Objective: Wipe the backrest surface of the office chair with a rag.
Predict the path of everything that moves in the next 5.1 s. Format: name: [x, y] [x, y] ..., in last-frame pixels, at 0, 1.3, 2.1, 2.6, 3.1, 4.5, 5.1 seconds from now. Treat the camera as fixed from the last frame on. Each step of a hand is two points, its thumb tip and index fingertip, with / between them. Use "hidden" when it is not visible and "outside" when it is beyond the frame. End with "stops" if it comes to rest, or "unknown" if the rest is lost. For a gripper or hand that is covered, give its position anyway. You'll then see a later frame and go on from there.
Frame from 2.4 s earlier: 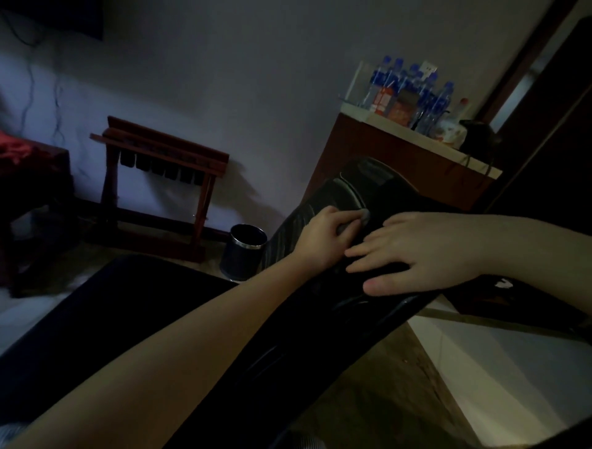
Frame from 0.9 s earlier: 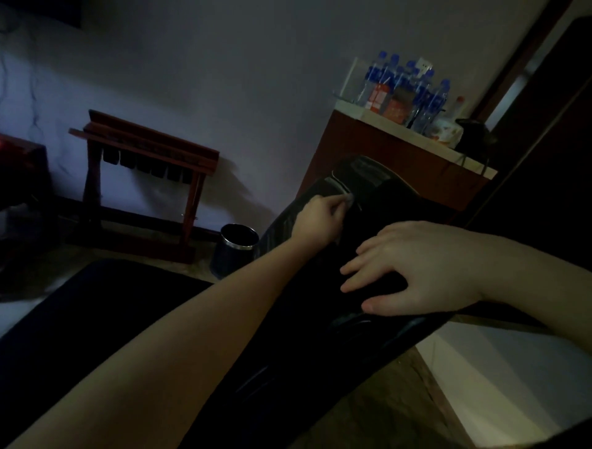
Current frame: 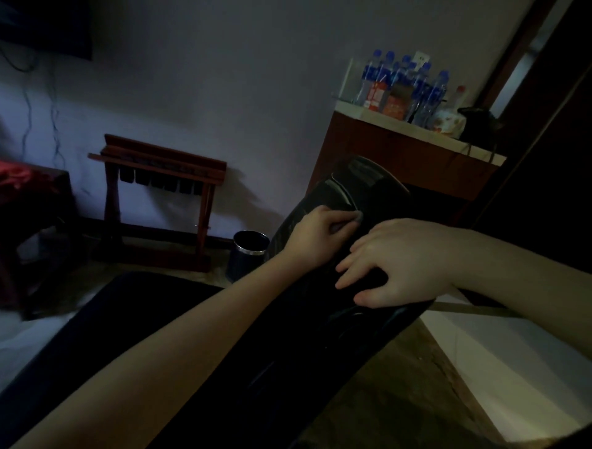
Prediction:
gray rag: [356, 218] [353, 207] [291, 256] [319, 215] [264, 285] [381, 276] [447, 243]
black office chair with scuffed backrest: [278, 329] [278, 329] [278, 329] [278, 329] [278, 329] [269, 341] [277, 362]
left hand: [353, 222]/[359, 209] [355, 204]/[358, 208] [295, 255]/[294, 252] [319, 214]/[320, 207] [264, 284]/[267, 280] [378, 297]/[382, 264] [435, 245]/[447, 221]
right hand: [344, 298]/[322, 287] [342, 289]/[324, 286] [341, 291]/[321, 289] [340, 292]/[317, 285] [345, 293]/[320, 291] [380, 218]/[354, 220] [455, 226]/[430, 210]

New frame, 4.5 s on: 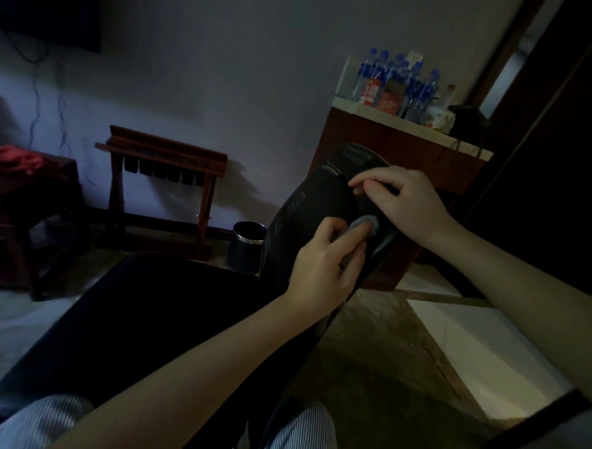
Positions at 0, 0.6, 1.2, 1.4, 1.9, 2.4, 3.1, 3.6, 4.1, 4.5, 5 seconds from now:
gray rag: [364, 227] [417, 199] [396, 187] [373, 191] [154, 125] outside outside outside [16, 126] outside outside
black office chair with scuffed backrest: [273, 292] [279, 309] [263, 319] [270, 327] [217, 333] [184, 332] [159, 301] [138, 311] [135, 316] [104, 315] [80, 330]
left hand: [362, 242]/[366, 218] [407, 200]/[417, 183] [411, 201]/[414, 200] [386, 211]/[403, 208] [164, 134]/[170, 109] outside outside outside/[2, 73] [10, 101]/[45, 68] outside outside
right hand: [364, 180]/[344, 183] [425, 190]/[405, 177] [392, 222]/[394, 186] [387, 229]/[389, 193] [220, 288]/[189, 208] [224, 175]/[240, 96] [112, 177]/[144, 146] [53, 160]/[92, 134] [99, 180]/[71, 123] [39, 163]/[54, 108] outside

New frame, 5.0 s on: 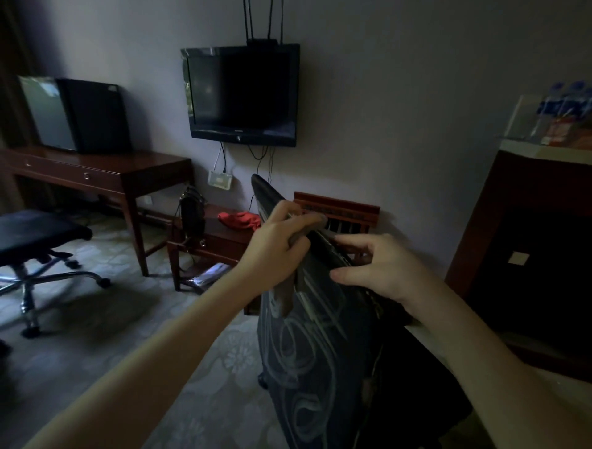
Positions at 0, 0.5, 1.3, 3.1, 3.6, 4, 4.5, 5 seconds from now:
gray rag: [292, 259] [265, 228] [254, 270] [280, 182] [285, 215] [305, 210] [294, 221] [292, 237]
black office chair with scuffed backrest: [338, 343] [321, 329] [320, 343] [292, 277] [302, 292] [306, 289] [300, 289] [301, 296]
left hand: [304, 232]/[321, 212] [270, 203]/[285, 190] [271, 228]/[289, 215] [259, 182]/[257, 185] [254, 193]/[253, 191] [289, 202]/[262, 181] [283, 204]/[261, 182] [282, 201]/[262, 181]
right hand: [321, 276]/[315, 236] [292, 288]/[300, 237] [268, 265]/[264, 241] [279, 182]/[271, 172] [282, 221]/[271, 204] [313, 195]/[301, 184] [287, 213]/[279, 206] [288, 239]/[278, 232]

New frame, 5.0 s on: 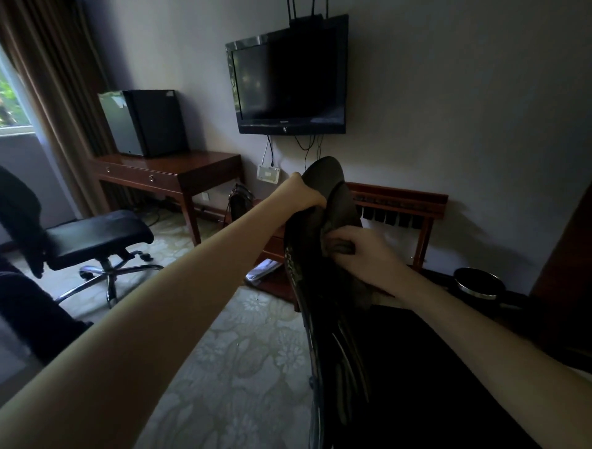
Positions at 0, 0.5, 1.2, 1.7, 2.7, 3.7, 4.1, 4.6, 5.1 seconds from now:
gray rag: [339, 250] [324, 260] [326, 279] [278, 249] [316, 321] [355, 287] [322, 230] [350, 255] [321, 241]
black office chair with scuffed backrest: [352, 319] [349, 322] [357, 333] [363, 335] [369, 353] [361, 326] [359, 319] [354, 315] [361, 320]
left hand: [326, 203]/[303, 180] [318, 196]/[304, 173] [318, 199]/[304, 185] [313, 198]/[305, 197] [323, 222]/[304, 205] [317, 235]/[317, 217] [313, 224]/[315, 214] [312, 224]/[316, 207] [310, 219]/[316, 209]
right hand: [334, 253]/[321, 243] [318, 267]/[305, 260] [319, 288]/[307, 275] [290, 262]/[270, 249] [334, 349]/[309, 324] [349, 301]/[349, 284] [312, 251]/[316, 225] [345, 266]/[346, 252] [306, 261]/[304, 238]

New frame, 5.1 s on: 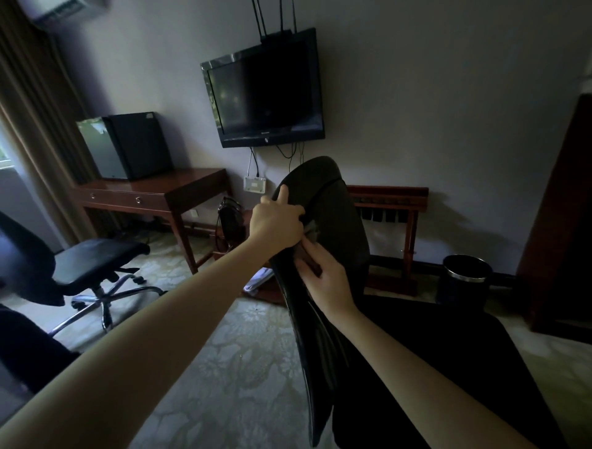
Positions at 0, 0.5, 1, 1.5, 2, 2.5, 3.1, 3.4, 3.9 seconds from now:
gray rag: [310, 236] [328, 285] [315, 279] [303, 257] [358, 283] [359, 284] [343, 274] [359, 324] [364, 278]
black office chair with scuffed backrest: [356, 310] [359, 310] [353, 310] [358, 311] [353, 311] [338, 293] stops
left hand: [298, 218]/[302, 208] [297, 217]/[305, 207] [297, 217]/[304, 206] [300, 217]/[304, 205] [334, 237]/[338, 214] [331, 239]/[331, 207] [339, 267]/[344, 248] [344, 300]/[351, 289] [342, 296]/[354, 284]
right hand: [297, 256]/[294, 236] [328, 308]/[321, 291] [317, 298]/[307, 283] [302, 277]/[294, 258] [355, 298]/[357, 278] [350, 294]/[351, 280] [335, 290]/[336, 273] [348, 334]/[356, 317] [357, 288]/[360, 276]

